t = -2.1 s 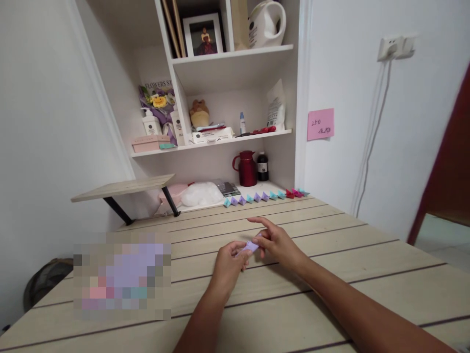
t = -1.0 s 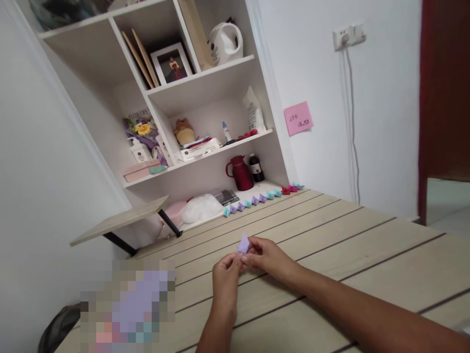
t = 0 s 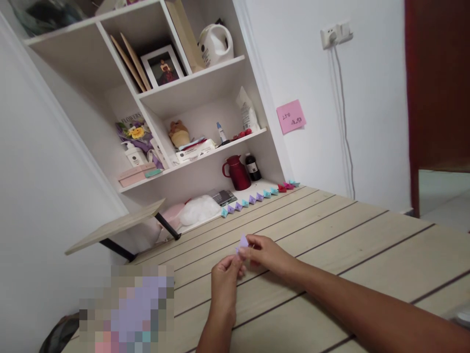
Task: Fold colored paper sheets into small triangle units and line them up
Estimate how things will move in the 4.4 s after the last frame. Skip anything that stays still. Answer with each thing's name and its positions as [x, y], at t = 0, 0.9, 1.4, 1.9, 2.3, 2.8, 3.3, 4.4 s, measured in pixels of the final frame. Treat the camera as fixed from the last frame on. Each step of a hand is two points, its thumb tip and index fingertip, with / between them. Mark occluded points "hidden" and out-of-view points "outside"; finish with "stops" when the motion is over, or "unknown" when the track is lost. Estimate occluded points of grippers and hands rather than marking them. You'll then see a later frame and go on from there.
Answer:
small folded purple paper unit: [242, 245] [250, 257] [246, 247] [245, 247] [246, 246] [243, 244] [246, 250] [249, 258]
left hand: [244, 256]/[247, 263] [242, 252]/[253, 264] [246, 256]/[248, 266] [244, 256]/[245, 264] [243, 257]/[245, 267] [240, 255]/[242, 267] [239, 259]/[243, 266] [245, 272]/[247, 275]
right hand: [241, 247]/[247, 256] [246, 244]/[254, 250] [243, 248]/[248, 251] [241, 270]/[241, 264] [241, 262]/[247, 269] [241, 254]/[247, 266] [248, 245]/[253, 245] [257, 244]/[253, 238]

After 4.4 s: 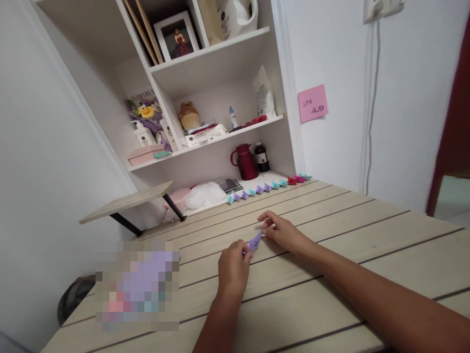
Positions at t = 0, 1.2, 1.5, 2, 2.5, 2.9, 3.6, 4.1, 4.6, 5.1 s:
small folded purple paper unit: [254, 242] [260, 250] [259, 253] [259, 254] [258, 253] [256, 250] [248, 243] [242, 242] stops
left hand: [249, 254]/[250, 258] [251, 259]/[258, 261] [250, 260]/[257, 262] [250, 260]/[257, 261] [255, 257]/[255, 259] [254, 258]/[253, 258] [248, 255]/[247, 255] [244, 264]/[237, 243] [238, 260]/[235, 249] [220, 242]/[222, 239]
right hand: [263, 230]/[259, 224] [261, 240]/[256, 235] [267, 252]/[255, 244] [264, 254]/[258, 253] [259, 250]/[260, 253] [260, 249]/[261, 252] [266, 226]/[261, 219] [261, 232]/[257, 234] [260, 240]/[259, 240] [254, 257]/[253, 249]

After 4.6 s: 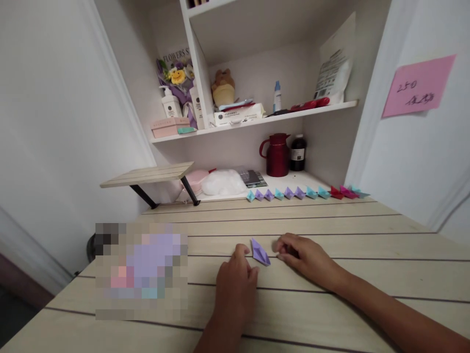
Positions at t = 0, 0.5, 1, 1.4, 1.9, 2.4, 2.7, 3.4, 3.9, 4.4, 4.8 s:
small folded purple paper unit: [260, 253] [260, 253] [249, 236] [237, 199] [242, 196] stops
left hand: [251, 271]/[250, 257] [232, 241]/[236, 239] [224, 230]/[225, 228] [231, 230]/[234, 228] [240, 238]/[247, 233] [241, 238]/[247, 233] [241, 238]/[248, 233] [239, 235]/[246, 232] [237, 229]/[239, 231] [242, 257]/[246, 259] [187, 292]/[198, 291]
right hand: [282, 257]/[281, 256] [272, 275]/[272, 265] [259, 243]/[261, 250] [242, 204]/[243, 207] [242, 200]/[247, 203] [242, 201]/[247, 203] [243, 200]/[247, 201] [227, 215]/[228, 216] [238, 237]/[231, 234] [263, 271]/[257, 274] [262, 270]/[260, 276]

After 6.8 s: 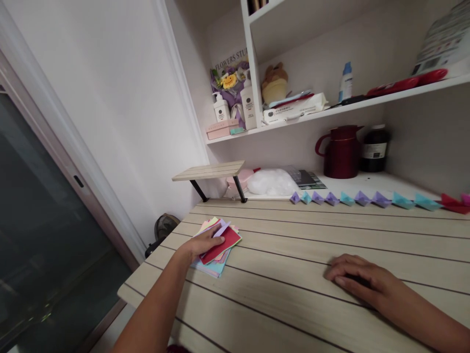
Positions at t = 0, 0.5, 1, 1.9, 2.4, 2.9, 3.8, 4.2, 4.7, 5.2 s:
purple paper sheet: [219, 229] [225, 210] [339, 248] [359, 267] [358, 253] [338, 249] [364, 256] [350, 265] [359, 281] [362, 296]
left hand: [227, 239]/[223, 225] [221, 221]/[229, 214] [328, 226]/[325, 225] [323, 233]/[329, 237] [335, 237]/[339, 235] [325, 233]/[327, 230] [316, 225]/[317, 223] [350, 254]/[339, 246] [365, 257]/[365, 264] [378, 277]/[373, 280]
right hand: [335, 282]/[328, 284] [334, 273]/[329, 278] [380, 237]/[357, 224] [375, 245]/[356, 238] [378, 240]/[364, 232] [387, 236]/[377, 240] [382, 250]/[363, 235] [372, 260]/[369, 247] [391, 252]/[365, 250] [373, 275]/[356, 250]

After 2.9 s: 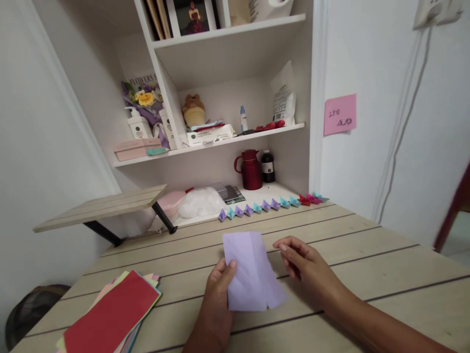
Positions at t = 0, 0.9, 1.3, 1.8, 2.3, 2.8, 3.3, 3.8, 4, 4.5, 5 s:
purple paper sheet: [251, 272] [267, 275] [261, 287] [267, 306] [271, 322] [289, 265] [259, 272] [276, 289] [279, 299] [262, 282] [268, 287]
left hand: [238, 261]/[242, 253] [230, 255]/[235, 247] [258, 276]/[252, 267] [266, 278]/[269, 280] [276, 294]/[276, 296] [259, 272]/[263, 286] [253, 274]/[272, 273] [264, 277]/[270, 292] [279, 289]/[278, 291] [252, 269]/[260, 271] [256, 270]/[265, 272]
right hand: [277, 247]/[273, 251] [273, 267]/[263, 252] [269, 281]/[268, 263] [278, 268]/[265, 270] [271, 299]/[261, 271] [288, 251]/[290, 252] [269, 296]/[268, 302] [273, 276]/[267, 250] [270, 282]/[263, 269] [279, 284]/[263, 243] [277, 291]/[267, 291]

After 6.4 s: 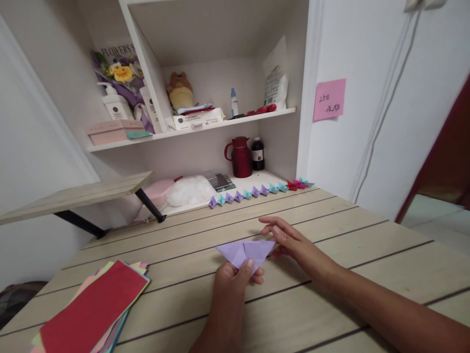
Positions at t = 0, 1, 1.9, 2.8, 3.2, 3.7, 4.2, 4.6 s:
purple paper sheet: [246, 254] [267, 263] [259, 263] [267, 264] [267, 263] [266, 274] [270, 289] [275, 292]
left hand: [255, 257]/[256, 264] [260, 263]/[262, 279] [247, 253]/[251, 273] [248, 253]/[252, 281] [249, 251]/[253, 281] [251, 264]/[239, 244] [249, 276]/[259, 270] [256, 285]/[273, 281]
right hand: [272, 229]/[262, 223] [263, 255]/[266, 265] [263, 245]/[263, 247] [269, 244]/[256, 234] [266, 248]/[257, 242] [268, 277]/[264, 266] [271, 279]/[269, 275] [276, 277]/[264, 270]

